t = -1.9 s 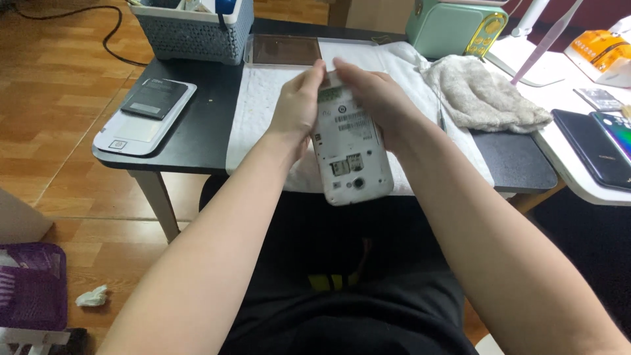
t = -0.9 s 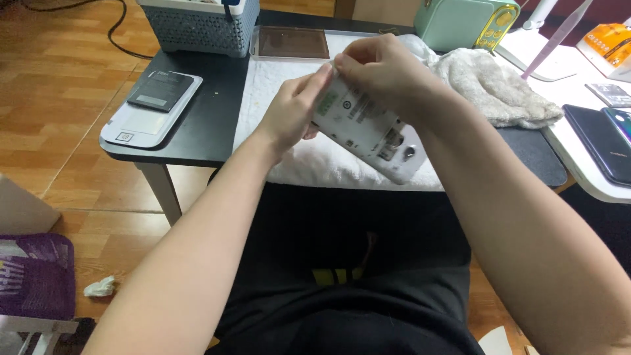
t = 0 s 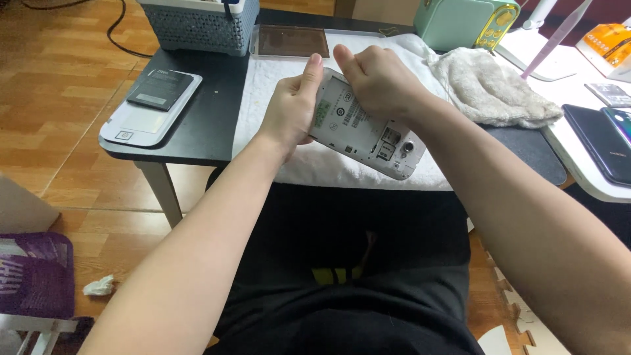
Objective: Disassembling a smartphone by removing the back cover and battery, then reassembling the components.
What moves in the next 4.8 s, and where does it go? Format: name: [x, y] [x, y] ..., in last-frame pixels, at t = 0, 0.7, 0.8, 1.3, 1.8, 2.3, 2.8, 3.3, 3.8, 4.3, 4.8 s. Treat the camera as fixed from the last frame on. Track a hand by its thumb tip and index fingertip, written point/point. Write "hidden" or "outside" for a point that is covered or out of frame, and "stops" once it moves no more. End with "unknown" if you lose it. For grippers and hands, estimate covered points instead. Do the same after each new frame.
white smartphone body: [363, 124] [347, 121] [336, 108] [335, 96] [333, 78] [336, 65] [329, 116] [340, 131] [342, 119] [337, 104] [336, 133]
left hand: [317, 53]/[329, 102] [307, 64]/[305, 105] [283, 53]/[295, 98] [293, 56]/[310, 84] [296, 72]/[311, 89] [301, 61]/[327, 80] [306, 40]/[338, 77] [340, 66]/[330, 96] [323, 65]/[320, 89] [302, 62]/[307, 85] [353, 79]/[333, 123]
right hand: [335, 46]/[366, 89] [337, 47]/[360, 100] [364, 38]/[386, 83] [386, 33]/[392, 72] [383, 47]/[383, 83] [382, 68]/[364, 79] [353, 56]/[326, 83] [357, 51]/[350, 96] [351, 72]/[368, 112] [375, 59]/[388, 90] [362, 72]/[372, 89]

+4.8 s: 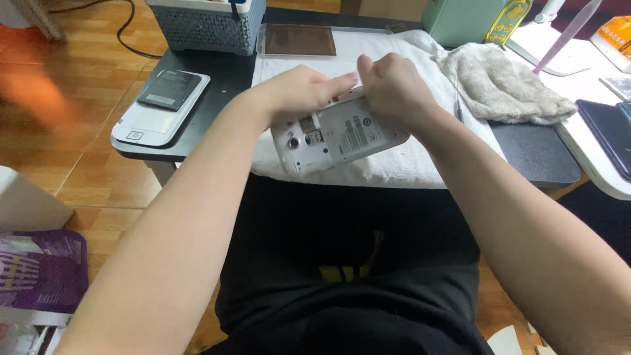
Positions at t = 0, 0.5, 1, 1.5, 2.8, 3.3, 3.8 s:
white smartphone body: [342, 131] [345, 141] [333, 133] [347, 126] [343, 96] stops
left hand: [359, 76]/[339, 121] [362, 88]/[361, 134] [358, 55]/[365, 114] [322, 46]/[354, 78] [319, 49]/[354, 63] [328, 52]/[356, 66] [205, 60]/[196, 63]
right hand: [369, 69]/[379, 86] [359, 51]/[380, 88] [360, 55]/[350, 107] [365, 44]/[344, 88] [371, 55]/[339, 79] [383, 56]/[362, 87] [381, 81]/[357, 97]

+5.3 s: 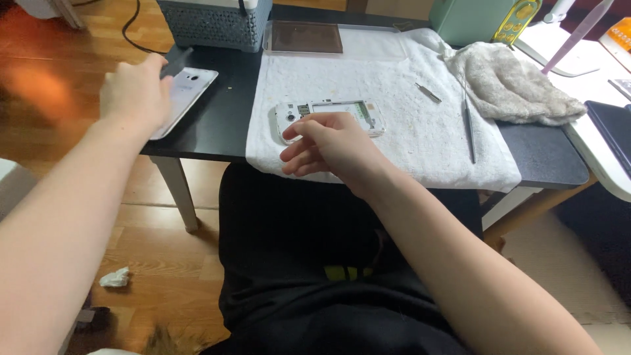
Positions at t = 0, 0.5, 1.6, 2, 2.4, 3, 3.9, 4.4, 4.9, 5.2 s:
black phone battery: [175, 62] [309, 66] [348, 109] [338, 112] [337, 113] [339, 114] [341, 116] [340, 115] [343, 108] [353, 108]
left hand: [168, 79]/[164, 65] [314, 88]/[326, 74] [293, 96]/[313, 90] [301, 100]/[318, 98] [303, 100]/[318, 100] [303, 101]/[316, 102] [302, 106]/[315, 109] [304, 107]/[310, 104] stops
right hand: [296, 127]/[283, 141] [295, 69]/[290, 72] [352, 133]/[335, 95] [347, 137]/[324, 101] [341, 140]/[324, 104] [338, 138]/[331, 100] [329, 139]/[333, 101] [331, 141]/[334, 102] [352, 92]/[338, 86] [358, 87]/[346, 95]

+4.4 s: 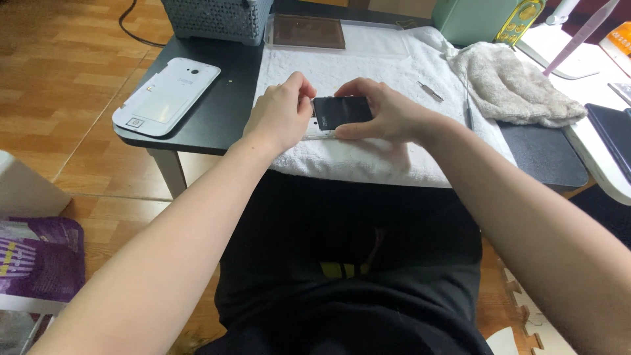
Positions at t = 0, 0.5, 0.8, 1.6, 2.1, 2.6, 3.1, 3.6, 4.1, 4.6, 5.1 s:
black phone battery: [343, 111] [346, 105] [355, 105] [342, 112] [341, 115] [338, 110] [336, 109] [335, 109] [336, 110] [341, 113] [341, 113]
left hand: [306, 103]/[312, 100] [305, 100]/[311, 97] [305, 98]/[310, 98] [315, 104]/[314, 104] [320, 107]/[314, 108] [331, 124]/[317, 104] [331, 125]/[318, 104] [330, 125]/[318, 103] [323, 122]/[317, 106] [322, 106]/[319, 76] [203, 98]/[154, 83]
right hand: [333, 138]/[337, 98] [355, 89]/[341, 83] [361, 84]/[349, 92] [331, 99]/[342, 94] [347, 101]/[344, 96] [356, 111]/[343, 96] [351, 113]/[341, 95] [347, 112]/[338, 95] [348, 110]/[336, 94] [340, 98]/[337, 95] [345, 95]/[337, 98]

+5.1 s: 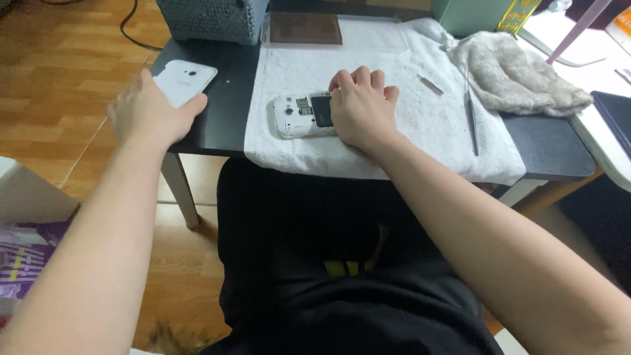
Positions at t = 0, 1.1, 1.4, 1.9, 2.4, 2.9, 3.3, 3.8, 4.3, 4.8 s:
white phone back cover: [170, 95] [180, 95] [181, 97] [233, 21] [303, 51] [309, 53] [337, 61] [338, 67] [345, 72] [350, 73]
left hand: [202, 99]/[153, 86] [207, 100]/[186, 101] [215, 99]/[186, 87] [238, 6]/outside [301, 66]/[270, 40] [279, 60]/[265, 56] [290, 67]/[273, 45] [298, 79]/[289, 60] [307, 80]/[310, 81] [316, 90]/[314, 84]
right hand: [342, 90]/[335, 94] [343, 98]/[334, 100] [353, 106]/[337, 119] [301, 107]/[312, 61] [339, 67]/[352, 44] [360, 53]/[355, 49] [388, 44]/[380, 46] [381, 49]/[379, 51] [392, 61]/[389, 52] [396, 66]/[391, 52]

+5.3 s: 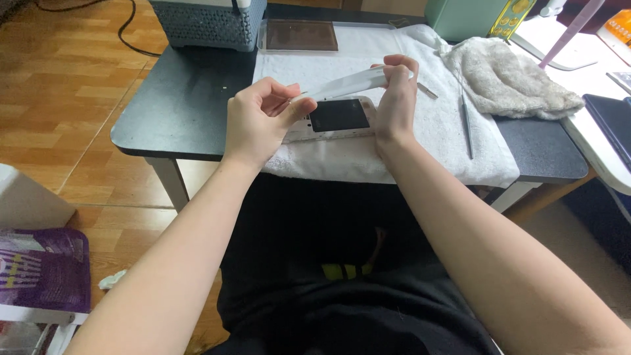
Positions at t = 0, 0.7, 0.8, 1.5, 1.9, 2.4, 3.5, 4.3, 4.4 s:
white phone back cover: [345, 85] [346, 85] [346, 86] [349, 85] [348, 90] [343, 88] [331, 103] [327, 105] [327, 106]
left hand: [313, 104]/[300, 102] [313, 103]/[311, 93] [314, 105]/[310, 96] [316, 105]/[311, 94] [303, 106]/[305, 99] [285, 107]/[299, 102] [284, 152]/[274, 78] [290, 147]/[282, 101] [290, 148]/[284, 103]
right hand: [390, 76]/[384, 63] [391, 77]/[387, 63] [390, 77]/[386, 62] [392, 67]/[386, 61] [396, 51]/[382, 69] [395, 49]/[376, 73] [369, 85]/[371, 60] [362, 89]/[363, 67] [363, 84]/[363, 69]

